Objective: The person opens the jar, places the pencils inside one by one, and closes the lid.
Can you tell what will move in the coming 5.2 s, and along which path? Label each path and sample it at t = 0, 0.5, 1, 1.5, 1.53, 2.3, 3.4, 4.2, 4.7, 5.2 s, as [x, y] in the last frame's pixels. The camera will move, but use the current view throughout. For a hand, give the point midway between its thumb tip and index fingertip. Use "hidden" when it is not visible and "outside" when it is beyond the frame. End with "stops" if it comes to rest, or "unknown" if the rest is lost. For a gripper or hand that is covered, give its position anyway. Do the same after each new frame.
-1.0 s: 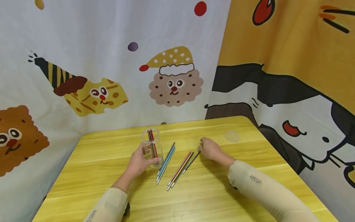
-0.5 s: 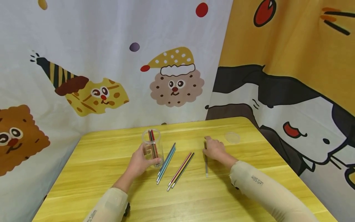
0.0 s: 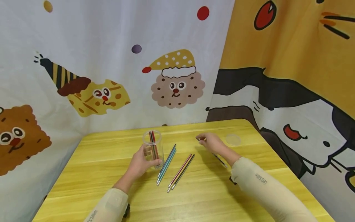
black pencil: [215, 155] [175, 112] [156, 128] [157, 145] [157, 146] [156, 149] hidden hidden hidden hidden
dark green pencil: [184, 171] [184, 171] [184, 171] [184, 171] [184, 171] [184, 171] [184, 171] [184, 171] [185, 172] [193, 176]
right hand: [199, 139] [176, 95] [153, 113] [151, 128] [152, 128] [152, 132] [158, 123] [193, 163] [194, 165] [199, 167]

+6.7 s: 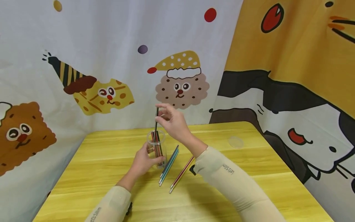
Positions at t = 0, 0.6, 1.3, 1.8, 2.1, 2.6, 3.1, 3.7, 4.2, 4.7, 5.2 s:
dark green pencil: [156, 126] [157, 148] [157, 149] [158, 150] [159, 150] [160, 149] hidden hidden hidden hidden hidden
yellow pencil: [183, 175] [183, 175] [183, 175] [183, 175] [183, 175] [183, 175] [183, 175] [183, 174] [188, 180] [221, 165] [189, 128]
right hand: [156, 112] [150, 130] [153, 132] [153, 132] [154, 133] [157, 132] [173, 125] [192, 167] [196, 169] [208, 155] [189, 111]

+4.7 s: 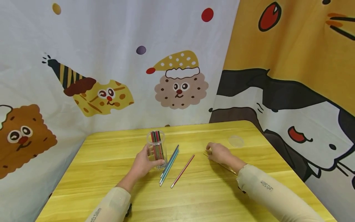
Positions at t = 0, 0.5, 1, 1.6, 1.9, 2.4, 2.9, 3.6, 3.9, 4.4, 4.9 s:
yellow pencil: [221, 165] [188, 128] [157, 127] [158, 150] stops
right hand: [208, 154] [187, 111] [156, 113] [153, 132] [153, 132] [156, 130] [156, 131] [156, 133] [155, 134] [155, 130] [185, 149]

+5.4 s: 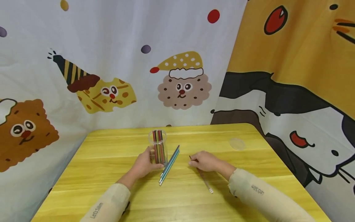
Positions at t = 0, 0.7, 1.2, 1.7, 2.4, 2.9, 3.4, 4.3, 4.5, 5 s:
red pencil: [201, 174] [189, 133] [161, 123] [158, 147] [161, 148] [161, 148] [161, 148] hidden hidden hidden
teal pencil: [170, 167] [170, 167] [170, 167] [170, 167] [170, 167] [170, 167] [170, 167] [170, 167] [172, 168] [181, 174]
right hand: [193, 167] [187, 121] [161, 111] [155, 129] [158, 132] [158, 133] [158, 132] [181, 157] [179, 159] [185, 164]

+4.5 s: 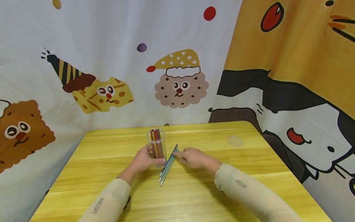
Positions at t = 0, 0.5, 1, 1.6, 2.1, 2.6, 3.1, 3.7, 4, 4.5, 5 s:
teal pencil: [170, 167] [179, 173] [198, 159] [164, 112] [158, 140] [159, 147] [160, 147] [159, 147] [159, 147] hidden hidden
right hand: [177, 158] [183, 163] [185, 150] [166, 97] [154, 125] [154, 132] [156, 131] [157, 131] [157, 131] [173, 131] [178, 158]

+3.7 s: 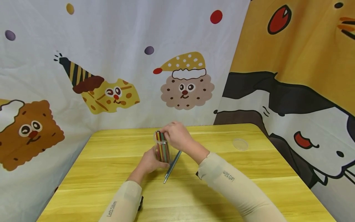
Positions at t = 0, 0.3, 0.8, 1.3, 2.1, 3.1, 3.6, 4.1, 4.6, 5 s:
teal pencil: [173, 166] [173, 166] [173, 166] [173, 166] [187, 174] [181, 115] [172, 113] [167, 138] [167, 146] [166, 146]
right hand: [163, 132] [162, 132] [178, 132] [183, 160] [185, 163] [184, 103] [174, 101] [165, 123] [166, 130] [165, 129]

